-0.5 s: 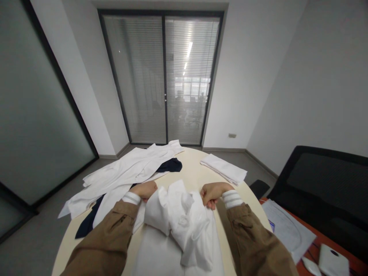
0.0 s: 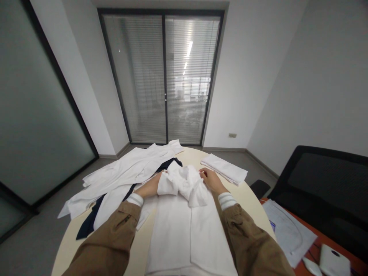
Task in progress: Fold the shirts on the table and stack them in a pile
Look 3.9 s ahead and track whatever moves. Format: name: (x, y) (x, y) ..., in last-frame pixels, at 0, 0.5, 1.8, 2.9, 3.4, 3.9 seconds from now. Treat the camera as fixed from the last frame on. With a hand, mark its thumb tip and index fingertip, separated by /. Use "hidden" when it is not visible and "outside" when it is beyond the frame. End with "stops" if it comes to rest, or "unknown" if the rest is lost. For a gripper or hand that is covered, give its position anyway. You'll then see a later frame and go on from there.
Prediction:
white shirt: (185, 215) (186, 218) (191, 220) (192, 232) (191, 229) (189, 228)
right hand: (201, 174)/(200, 173) (197, 177)/(201, 186) (209, 184)/(209, 181) (212, 212)/(201, 191) (208, 197)/(206, 181) (208, 182)/(206, 177)

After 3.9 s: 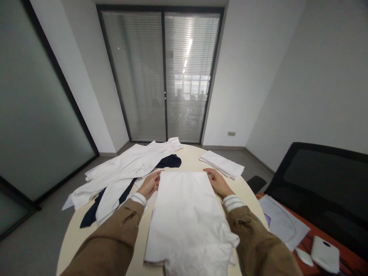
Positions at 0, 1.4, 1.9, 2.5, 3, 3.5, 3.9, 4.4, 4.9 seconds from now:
white shirt: (187, 219) (186, 215) (187, 214) (190, 204) (188, 198) (186, 191) (187, 186) (189, 185) (188, 184)
left hand: (163, 175)/(165, 173) (166, 167)/(168, 168) (165, 166)/(165, 167) (169, 172)/(165, 166) (168, 172)/(164, 163) (168, 173)/(164, 163) (170, 176)/(168, 165) (179, 200)/(182, 186) (175, 186)/(173, 186)
right hand: (205, 176)/(204, 171) (207, 169)/(204, 167) (203, 170)/(205, 167) (204, 170)/(209, 162) (203, 178)/(202, 168) (202, 178)/(203, 165) (202, 177)/(203, 165) (208, 176)/(205, 178) (209, 200)/(203, 184)

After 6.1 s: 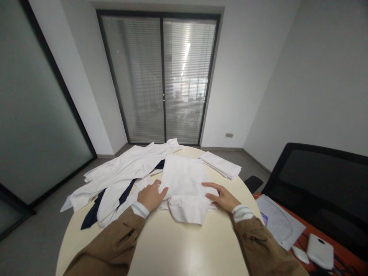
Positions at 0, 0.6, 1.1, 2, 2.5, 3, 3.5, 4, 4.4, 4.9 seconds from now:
left hand: (166, 188)/(161, 185) (169, 188)/(167, 182) (175, 198)/(175, 193) (167, 188)/(173, 185) (171, 199)/(172, 193) (168, 203)/(166, 205) (176, 206)/(177, 203) (178, 214)/(177, 214) (179, 217)/(180, 216) (184, 200)/(181, 204)
right hand: (207, 194)/(202, 183) (206, 194)/(206, 175) (207, 198)/(206, 175) (206, 185)/(208, 179) (206, 199)/(206, 196) (206, 201)/(205, 192) (206, 197)/(202, 188) (207, 206)/(203, 186) (199, 182)/(199, 175) (177, 200)/(176, 182)

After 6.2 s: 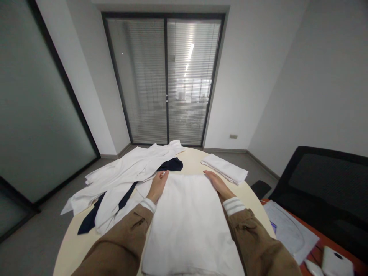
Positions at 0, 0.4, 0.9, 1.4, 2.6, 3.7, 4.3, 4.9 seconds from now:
white shirt: (187, 221) (188, 225) (189, 224) (192, 213) (192, 194) (196, 198) stops
left hand: (168, 170)/(167, 172) (171, 175)/(169, 178) (174, 176)/(172, 175) (171, 174)/(172, 174) (173, 183)/(173, 174) (172, 179)/(171, 177) (166, 173)/(171, 174) (182, 189)/(182, 173)
right hand: (206, 170)/(203, 172) (204, 177)/(203, 175) (203, 178)/(203, 173) (206, 177)/(204, 172) (211, 188)/(208, 173) (212, 182)/(211, 182) (211, 186)/(205, 178) (213, 179)/(206, 177)

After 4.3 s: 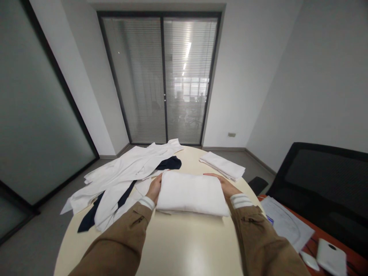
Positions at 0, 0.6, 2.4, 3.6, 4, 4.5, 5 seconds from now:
white shirt: (192, 192) (193, 192) (188, 194) (191, 186) (202, 169) (216, 148) (222, 159)
left hand: (165, 171)/(170, 171) (180, 185)/(180, 170) (170, 180)/(166, 174) (176, 178)/(173, 173) (175, 181)/(172, 175) (176, 187)/(176, 178) (176, 188)/(176, 179)

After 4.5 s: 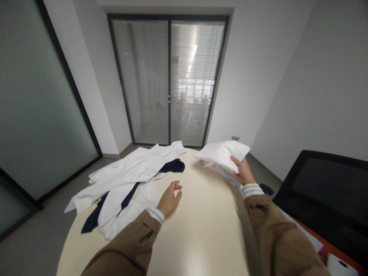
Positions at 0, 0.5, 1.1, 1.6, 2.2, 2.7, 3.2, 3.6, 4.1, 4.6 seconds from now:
white shirt: (223, 154) (227, 165) (229, 166) stops
white shirt: (132, 169) (132, 169) (132, 169) (132, 169) (132, 169) (133, 169) (146, 175) (157, 178) (159, 180) (161, 179)
left hand: (180, 192)/(180, 183) (180, 193)/(180, 183) (180, 193)/(180, 184) (180, 193)/(180, 184) (181, 193)/(182, 184) (156, 179)/(152, 169) (168, 179)/(177, 165) (192, 203)/(206, 195) (161, 186)/(160, 175) (163, 162)/(160, 150)
right hand: (230, 157)/(234, 150) (236, 167)/(238, 167) (242, 173)/(243, 176) (240, 173)/(248, 175) (227, 175)/(228, 168) (218, 178)/(217, 170) (207, 183)/(207, 173) (196, 192)/(189, 182) (198, 185)/(192, 184) (208, 177)/(208, 177)

